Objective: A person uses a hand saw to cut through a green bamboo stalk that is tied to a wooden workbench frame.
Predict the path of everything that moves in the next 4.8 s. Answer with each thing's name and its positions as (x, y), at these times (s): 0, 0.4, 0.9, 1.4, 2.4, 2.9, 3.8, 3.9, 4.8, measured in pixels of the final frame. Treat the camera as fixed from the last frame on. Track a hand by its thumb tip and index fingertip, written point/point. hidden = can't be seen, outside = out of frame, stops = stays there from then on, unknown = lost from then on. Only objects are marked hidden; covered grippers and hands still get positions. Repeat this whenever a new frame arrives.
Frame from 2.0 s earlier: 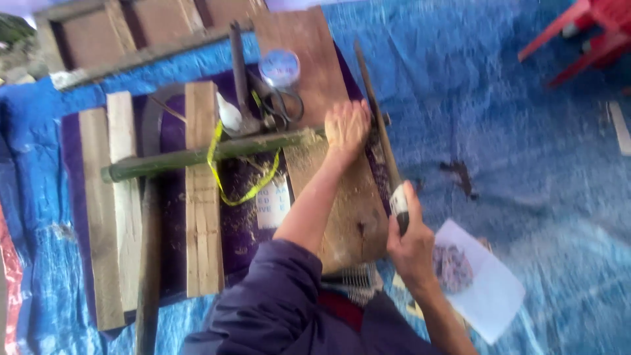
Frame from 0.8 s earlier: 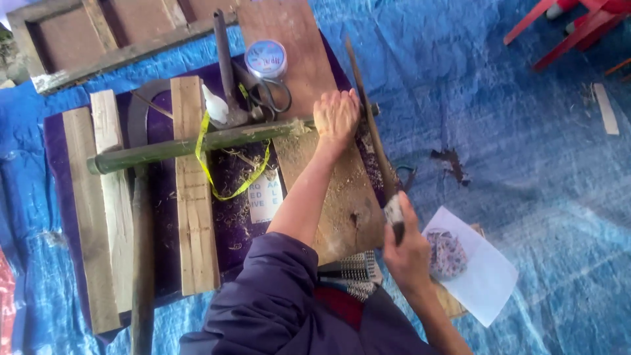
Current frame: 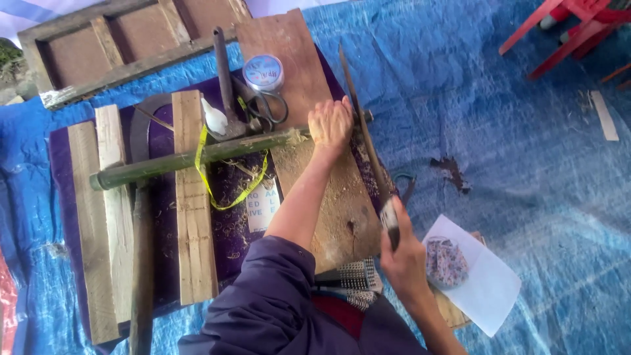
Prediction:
hand saw with black and white handle: (375, 160) (374, 160) (382, 194) (376, 168) (375, 173) (380, 180) (381, 155) (385, 169) (384, 177)
green bamboo stalk: (233, 149) (230, 145) (229, 144) (231, 145) (230, 141) (230, 144) (244, 152) (246, 150) (241, 148)
left hand: (346, 99)/(341, 120) (345, 97)/(342, 118) (346, 96)/(340, 117) (346, 99)/(341, 116) (343, 97)/(342, 116) (345, 100)/(340, 117) (356, 109)/(347, 119) stops
right hand: (383, 232)/(395, 200) (383, 235)/(396, 202) (395, 284)/(412, 253) (387, 249)/(400, 216) (385, 256)/(398, 224) (394, 265)/(409, 229) (388, 227)/(402, 193) (395, 244)/(410, 210) (392, 262)/(409, 230)

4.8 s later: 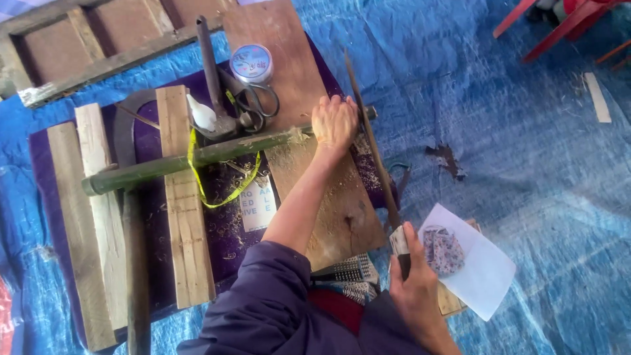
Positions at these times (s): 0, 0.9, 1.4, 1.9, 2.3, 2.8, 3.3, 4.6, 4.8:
hand saw with black and white handle: (382, 173) (374, 146) (373, 146) (376, 151) (398, 151) (398, 144) (398, 147) (400, 155) (399, 151)
green bamboo stalk: (231, 150) (234, 142) (256, 157) stops
left hand: (350, 98)/(344, 120) (354, 105)/(347, 119) (297, 149)/(300, 149) (294, 205)/(282, 189) (311, 215)/(307, 203) (221, 282)/(232, 277) (214, 273)/(216, 255) (297, 214)/(289, 192) (300, 207)/(290, 186)
right hand: (392, 259)/(408, 226) (379, 217)/(395, 181) (380, 221)/(399, 186) (384, 223)/(403, 188) (412, 218)/(430, 184) (416, 213)/(433, 176) (414, 216)/(430, 179) (411, 232)/(431, 200) (414, 228)/(432, 196)

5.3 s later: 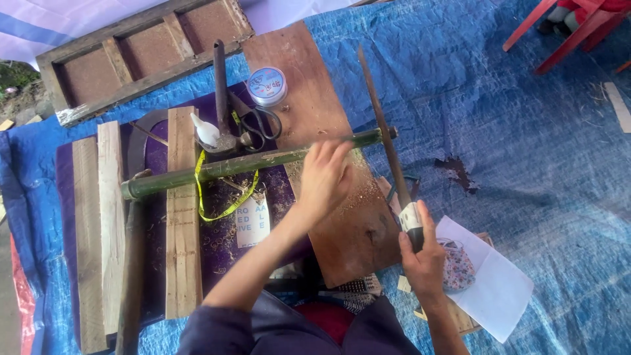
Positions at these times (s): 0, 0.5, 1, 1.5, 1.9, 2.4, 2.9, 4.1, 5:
hand saw with black and white handle: (392, 160) (391, 157) (390, 158) (388, 152) (389, 151) (391, 157) (397, 181) (393, 176) (398, 189)
left hand: (343, 162)/(351, 144) (377, 120)/(362, 138) (375, 122)/(363, 140) (376, 124)/(365, 134) (375, 124)/(366, 137) (375, 121)/(365, 131) stops
right hand: (402, 233)/(422, 202) (396, 232)/(415, 201) (395, 231)/(413, 196) (393, 221)/(406, 186) (395, 223)/(412, 187) (397, 232)/(416, 195) (407, 265)/(421, 229) (402, 260)/(417, 224) (407, 276)/(423, 240)

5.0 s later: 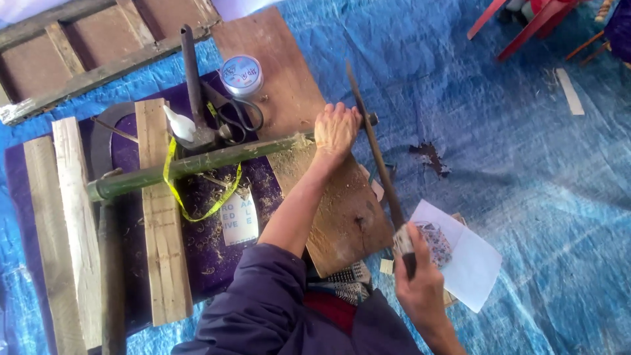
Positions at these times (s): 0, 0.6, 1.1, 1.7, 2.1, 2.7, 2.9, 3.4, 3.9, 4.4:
hand saw with black and white handle: (385, 177) (375, 145) (379, 164) (375, 144) (375, 146) (381, 174) (371, 141) stops
right hand: (397, 261)/(411, 225) (386, 216)/(399, 183) (389, 239)/(402, 203) (385, 221)/(397, 187) (384, 216)/(399, 184) (394, 255)/(408, 222) (379, 206)/(394, 168) (380, 209)/(394, 175) (379, 215)/(393, 178) (383, 209)/(398, 173)

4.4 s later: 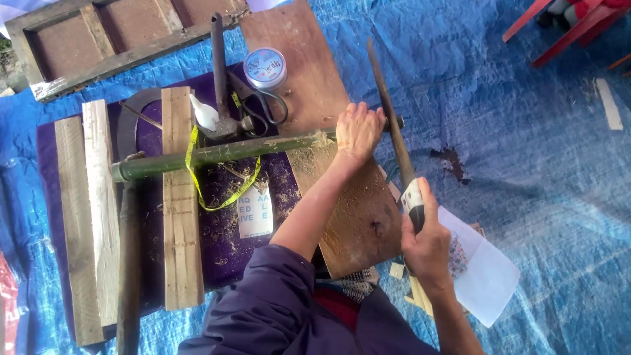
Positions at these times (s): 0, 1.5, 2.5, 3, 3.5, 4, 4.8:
hand saw with black and white handle: (397, 144) (404, 165) (399, 147) (398, 154) (398, 158) (410, 161) (419, 152)
white card with blue letters: (255, 211) (255, 211) (255, 211) (255, 211) (255, 211) (247, 213) (241, 213)
left hand: (381, 111)/(370, 121) (381, 104)/(369, 121) (381, 108)/(371, 121) (371, 125)/(368, 123) (313, 177)/(311, 178) (302, 202)/(299, 208) (310, 218)/(303, 211)
right hand: (403, 215)/(422, 178) (414, 249)/(434, 218) (407, 226)/(428, 194) (404, 234)/(426, 201) (403, 234)/(425, 198) (414, 236)/(450, 203) (421, 224)/(446, 205)

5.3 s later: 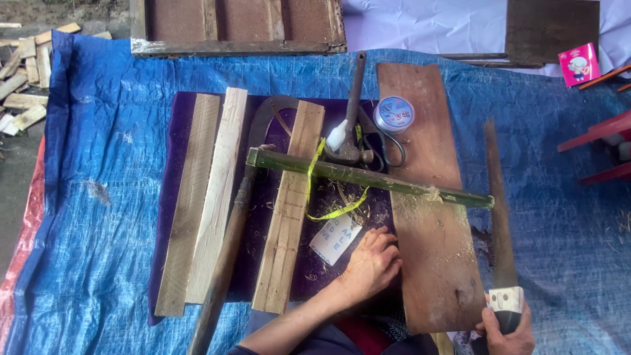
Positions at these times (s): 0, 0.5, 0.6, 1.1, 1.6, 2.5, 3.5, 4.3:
hand saw with black and white handle: (501, 237) (503, 239) (503, 238) (502, 240) (515, 243) (512, 242) (513, 234) (521, 234)
green bamboo stalk: (374, 179) (374, 179) (374, 179) (374, 179) (358, 173) stops
left hand: (400, 261)/(396, 255) (401, 263)/(397, 255) (401, 264)/(396, 257) (455, 228)/(452, 230) (493, 205)/(473, 201) (485, 200)/(473, 195) (486, 194)/(467, 196) (487, 188)/(464, 199)
right hand: (489, 308)/(517, 292) (487, 312)/(495, 291) (487, 312)/(496, 291) (489, 308)/(509, 293) (497, 311)/(530, 288) (496, 309)/(522, 288) (500, 301)/(522, 280) (508, 303)/(539, 274)

